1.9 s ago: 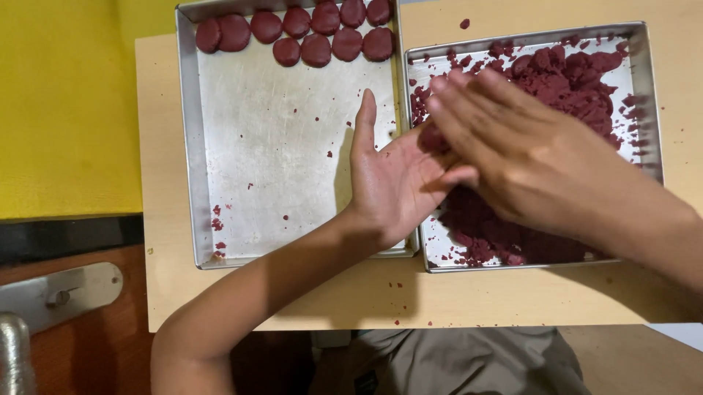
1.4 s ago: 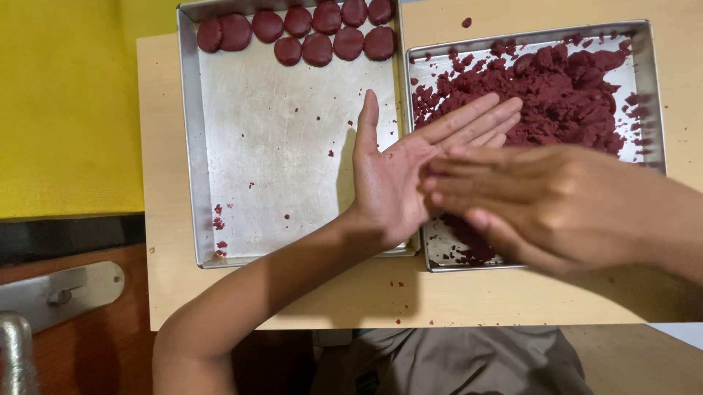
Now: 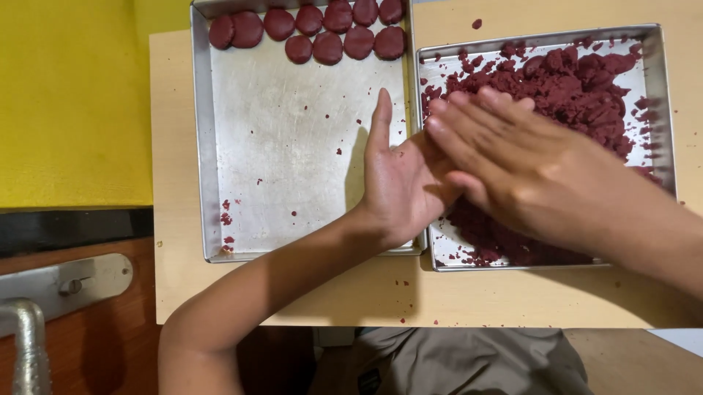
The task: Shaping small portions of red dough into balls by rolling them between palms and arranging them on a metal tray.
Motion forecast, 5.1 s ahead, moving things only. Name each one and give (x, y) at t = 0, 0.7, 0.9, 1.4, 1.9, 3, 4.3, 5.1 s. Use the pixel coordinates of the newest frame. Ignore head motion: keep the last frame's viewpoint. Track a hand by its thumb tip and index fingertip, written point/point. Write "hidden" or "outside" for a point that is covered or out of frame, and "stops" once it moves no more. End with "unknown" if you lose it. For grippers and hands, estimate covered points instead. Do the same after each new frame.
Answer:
left hand: (386, 92)/(484, 99) (370, 95)/(440, 122) (372, 93)/(439, 137) (372, 80)/(493, 64) (369, 70)/(501, 76) (369, 81)/(487, 91) (378, 86)/(482, 104) (374, 87)/(482, 111)
right hand: (452, 193)/(426, 130) (457, 199)/(437, 81) (419, 236)/(414, 80) (373, 274)/(343, 106) (461, 177)/(398, 42) (444, 157)/(402, 100) (474, 148)/(431, 151) (455, 165)/(440, 140)

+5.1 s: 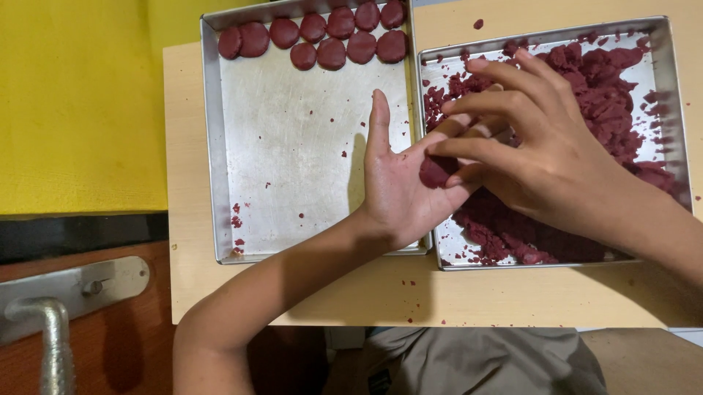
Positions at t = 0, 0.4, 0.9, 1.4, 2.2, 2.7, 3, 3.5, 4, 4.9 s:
left hand: (376, 93)/(481, 113) (375, 93)/(483, 104) (373, 86)/(494, 85) (383, 92)/(499, 94) (376, 90)/(493, 86) (370, 85)/(500, 80) (367, 87)/(490, 86) (376, 85)/(496, 84) (376, 86)/(495, 85) (380, 87)/(500, 89)
right hand: (456, 167)/(440, 142) (457, 171)/(450, 154) (449, 185)/(448, 147) (450, 175)/(451, 155) (425, 245)/(406, 163) (453, 242)/(427, 144) (441, 241)/(423, 148) (475, 228)/(437, 142) (434, 235)/(426, 150) (430, 235)/(422, 167)

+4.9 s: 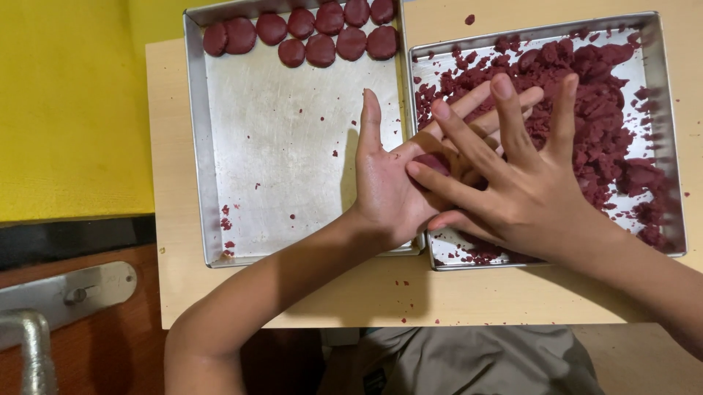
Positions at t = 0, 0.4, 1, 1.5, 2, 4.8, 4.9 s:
red dough disc: (428, 169) (427, 168) (424, 172) (427, 171) (422, 168) (260, 56) (260, 56)
left hand: (365, 87)/(488, 88) (362, 85)/(486, 83) (361, 85)/(493, 81) (365, 83)/(493, 80) (359, 83)/(487, 74) (345, 103)/(432, 94) (340, 104)/(424, 95)
right hand: (419, 236)/(410, 168) (456, 219)/(446, 128) (431, 188)/(445, 163) (431, 183)/(436, 146) (432, 178)/(429, 146) unknown

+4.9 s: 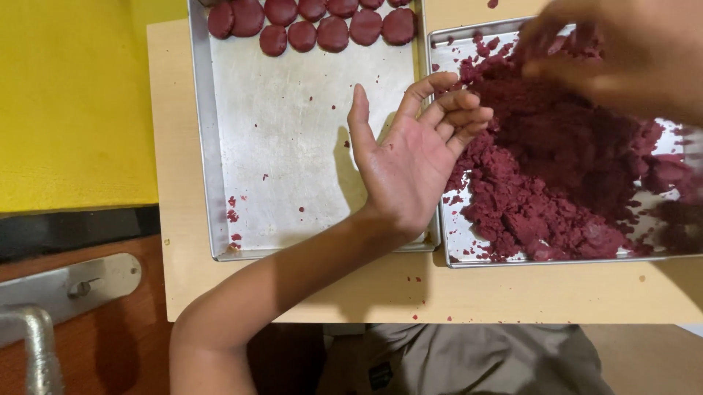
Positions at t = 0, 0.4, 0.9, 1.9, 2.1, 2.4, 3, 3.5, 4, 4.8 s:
small crumbly red dough lump: hidden hidden hidden hidden hidden (499, 130) (470, 163) (437, 159) (422, 148) (426, 147)
left hand: (358, 93)/(451, 84) (356, 94)/(450, 82) (360, 91)/(452, 83) (364, 92)/(453, 85) (364, 91)/(454, 87) (362, 92)/(453, 86) (408, 81)/(515, 83) (413, 88)/(499, 90) (378, 85)/(476, 76) (379, 83)/(480, 77)
right hand: (521, 105)/(520, 86) (538, 175)/(479, 158) (527, 177)/(503, 149) (512, 164)/(503, 143) (520, 166)/(511, 143) (527, 151)/(505, 134) (483, 167)/(471, 147) (468, 170)/(446, 148) (498, 180)/(501, 139) (512, 148)/(504, 124)

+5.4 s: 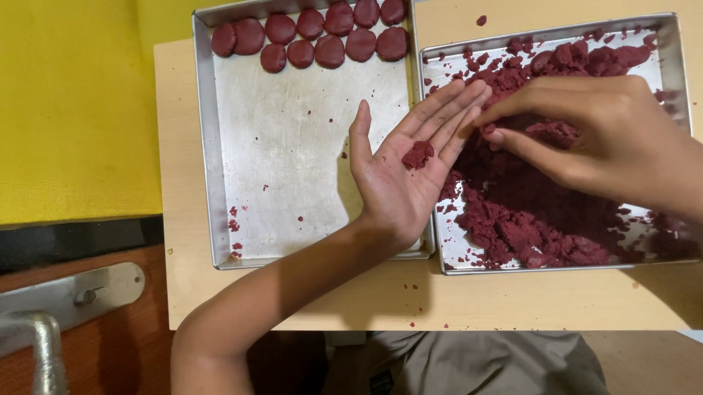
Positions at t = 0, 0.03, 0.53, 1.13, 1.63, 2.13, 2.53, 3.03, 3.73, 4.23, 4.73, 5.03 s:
left hand: (366, 101)/(461, 87) (366, 102)/(461, 87) (365, 101)/(457, 88) (365, 103)/(459, 89) (378, 103)/(484, 94) (372, 98)/(483, 87) (387, 101)/(505, 104) (373, 101)/(464, 102) (361, 103)/(456, 88) stops
right hand: (492, 146)/(481, 124) (490, 148)/(477, 127) (500, 167)/(499, 138) (506, 134)/(490, 120) (467, 171)/(431, 161) (467, 187)/(409, 167) (488, 172)/(430, 165) (491, 136)/(454, 106) (481, 162)/(501, 145) (518, 138)/(491, 140) (526, 170)/(491, 158) (529, 171)/(502, 162)

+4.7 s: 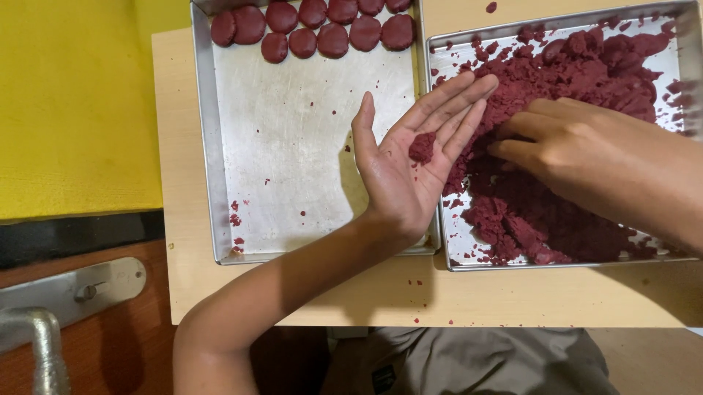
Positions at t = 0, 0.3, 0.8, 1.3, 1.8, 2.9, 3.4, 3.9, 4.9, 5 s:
small crumbly red dough lump: (422, 148) (422, 149) (423, 148) (423, 148) (428, 157) hidden hidden hidden (456, 147) hidden
left hand: (370, 94)/(469, 80) (370, 94)/(470, 81) (371, 93)/(472, 81) (371, 95)/(472, 81) (389, 96)/(501, 89) (388, 88)/(502, 90) (384, 88)/(504, 87) (376, 83)/(486, 85) (376, 86)/(505, 93) (376, 90)/(505, 90)
right hand: (537, 164)/(500, 152) (540, 165)/(512, 155) (540, 175)/(515, 163) (516, 148)/(497, 132) (464, 184)/(426, 152) (467, 185)/(426, 137) (443, 248)/(420, 162) (464, 225)/(443, 135) (488, 259)/(441, 124) (473, 280)/(420, 151)

